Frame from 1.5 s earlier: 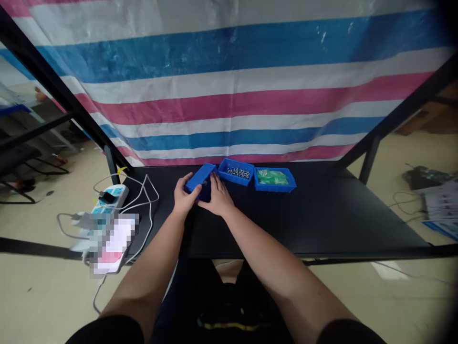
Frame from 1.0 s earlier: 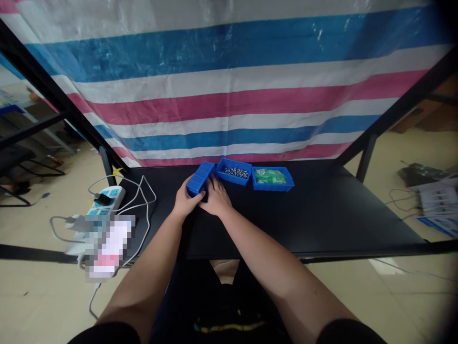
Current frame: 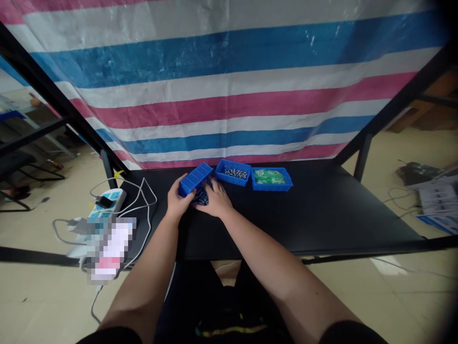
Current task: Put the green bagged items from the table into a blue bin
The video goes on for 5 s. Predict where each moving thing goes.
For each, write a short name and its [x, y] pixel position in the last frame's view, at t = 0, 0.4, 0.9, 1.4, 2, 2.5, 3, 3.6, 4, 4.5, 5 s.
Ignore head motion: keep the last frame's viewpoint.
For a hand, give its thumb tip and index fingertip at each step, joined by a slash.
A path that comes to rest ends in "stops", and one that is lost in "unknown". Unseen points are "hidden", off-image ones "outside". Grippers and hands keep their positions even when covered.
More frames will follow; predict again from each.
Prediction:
blue plastic bin: [195, 179] [190, 178] [179, 175] [180, 172] [181, 168] stops
pile of gray cylindrical parts: [201, 197] [201, 198] [201, 195] [202, 196] [200, 198] [200, 203] [204, 210] [212, 211] [214, 212] [221, 210] [219, 212]
left hand: [195, 190]/[186, 174] [190, 185]/[180, 173] [170, 178]/[162, 180] unknown
right hand: [194, 207]/[202, 180] [194, 208]/[202, 184] [195, 201]/[204, 182] [196, 201]/[204, 183] [195, 196]/[199, 185] [198, 204]/[198, 194] [204, 220]/[201, 203] [211, 231]/[211, 194] [212, 224]/[212, 204] [220, 219]/[220, 202] [240, 191]/[242, 175]

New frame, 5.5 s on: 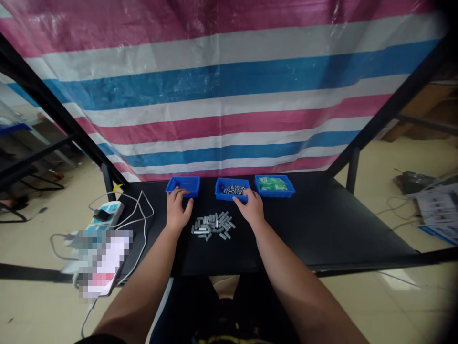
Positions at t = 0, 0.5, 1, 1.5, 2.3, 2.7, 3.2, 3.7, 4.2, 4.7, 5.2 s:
blue plastic bin: [233, 189] [231, 195] [238, 192] [226, 200] stops
pile of small silver screws: [234, 190] [231, 195] [237, 192] [225, 204] [222, 205] [221, 208] [220, 209] [220, 211] [218, 216] stops
left hand: [191, 199]/[190, 194] [216, 243]/[212, 211] [216, 241]/[215, 215] [217, 239]/[211, 211] [217, 235]/[212, 213] [217, 234]/[212, 212] [218, 233]/[212, 212] [219, 234]/[212, 211] [221, 237]/[212, 211] [223, 244]/[213, 210] [223, 242]/[213, 211]
right hand: [236, 197]/[243, 196] [239, 200]/[246, 199] [247, 196]/[253, 192] [235, 205]/[241, 189] [233, 205]/[238, 194] [238, 204]/[239, 196] stops

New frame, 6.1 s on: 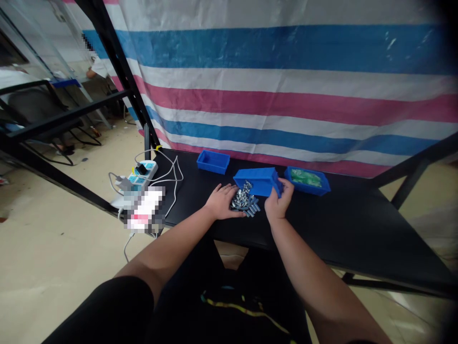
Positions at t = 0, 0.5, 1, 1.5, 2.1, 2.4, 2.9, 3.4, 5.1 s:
blue plastic bin: [256, 181] [255, 182] [258, 181] [260, 180] [266, 180] [277, 182] [275, 171] [249, 169] [246, 162]
blue plastic bin: [308, 181] [308, 181] [308, 181] [308, 181] [308, 181] [308, 181] [308, 181] [308, 181] [294, 183]
bunch of green bagged items: [306, 178] [306, 178] [306, 178] [306, 178] [306, 178] [306, 178] [306, 178] [306, 178] [292, 180]
right hand: [274, 186]/[278, 180] [272, 188]/[277, 180] [275, 187]/[280, 180] [276, 187]/[283, 179] [284, 185]/[290, 179] [298, 188]/[305, 184] [290, 173]/[293, 175] [260, 171]/[265, 173] [293, 196]/[306, 193]

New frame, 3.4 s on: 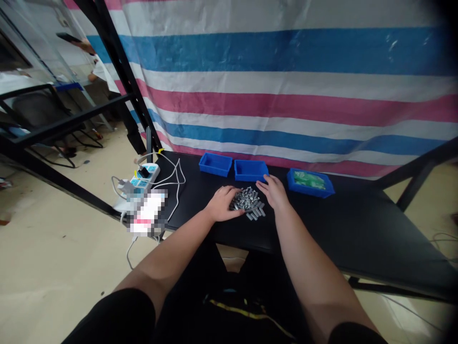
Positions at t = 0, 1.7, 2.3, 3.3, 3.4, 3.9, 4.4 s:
blue plastic bin: [311, 183] [310, 183] [326, 219] [287, 191] [280, 189] [302, 186] [319, 183]
bunch of green bagged items: [309, 180] [300, 182] [306, 218] [253, 203] [249, 203] [253, 201] [253, 201]
left hand: [244, 212]/[243, 190] [260, 217]/[254, 185] [285, 240]/[279, 208] [248, 227]/[240, 188] [248, 227]/[240, 188] [247, 227]/[229, 184] [247, 227]/[236, 185]
right hand: [263, 173]/[268, 174] [297, 198]/[310, 195] [307, 235]/[293, 207] [272, 209]/[286, 180] [270, 207]/[283, 176] [288, 200]/[302, 179] [308, 189]/[316, 183]

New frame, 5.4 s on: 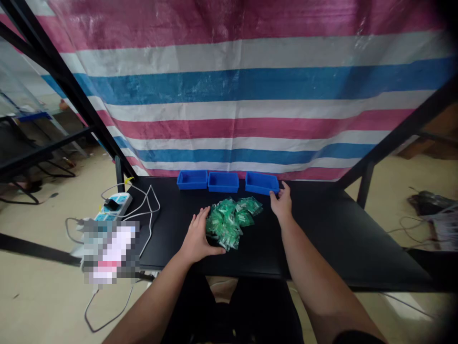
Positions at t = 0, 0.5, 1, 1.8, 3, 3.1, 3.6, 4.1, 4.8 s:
small green bagged item: hidden hidden hidden hidden [251, 202] [257, 202] [262, 177] [256, 183] [256, 183]
left hand: [223, 251]/[210, 208] [211, 194]/[207, 181] [211, 186]/[211, 179] [214, 187]/[214, 182] [201, 211]/[202, 211] stops
right hand: [271, 191]/[278, 182] [267, 193]/[266, 185] [265, 193]/[266, 185] [263, 194]/[265, 184] [261, 202]/[258, 201] [264, 200]/[263, 199] [264, 183]/[269, 183] [244, 202]/[248, 197] [247, 199]/[249, 199]

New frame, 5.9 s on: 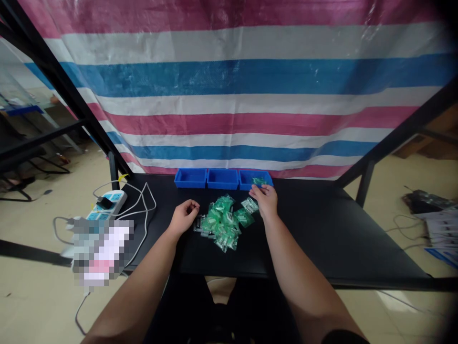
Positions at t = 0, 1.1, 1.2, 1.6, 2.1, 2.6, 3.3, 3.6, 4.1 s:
small green bagged item: [250, 204] [244, 192] [242, 192] [243, 200] [246, 179] stops
small green bagged item: hidden hidden hidden hidden hidden [249, 200] [241, 200] [255, 183] [256, 180]
right hand: [254, 184]/[262, 185] [250, 193]/[252, 193] [248, 193]/[250, 192] [246, 197]/[246, 197] unknown

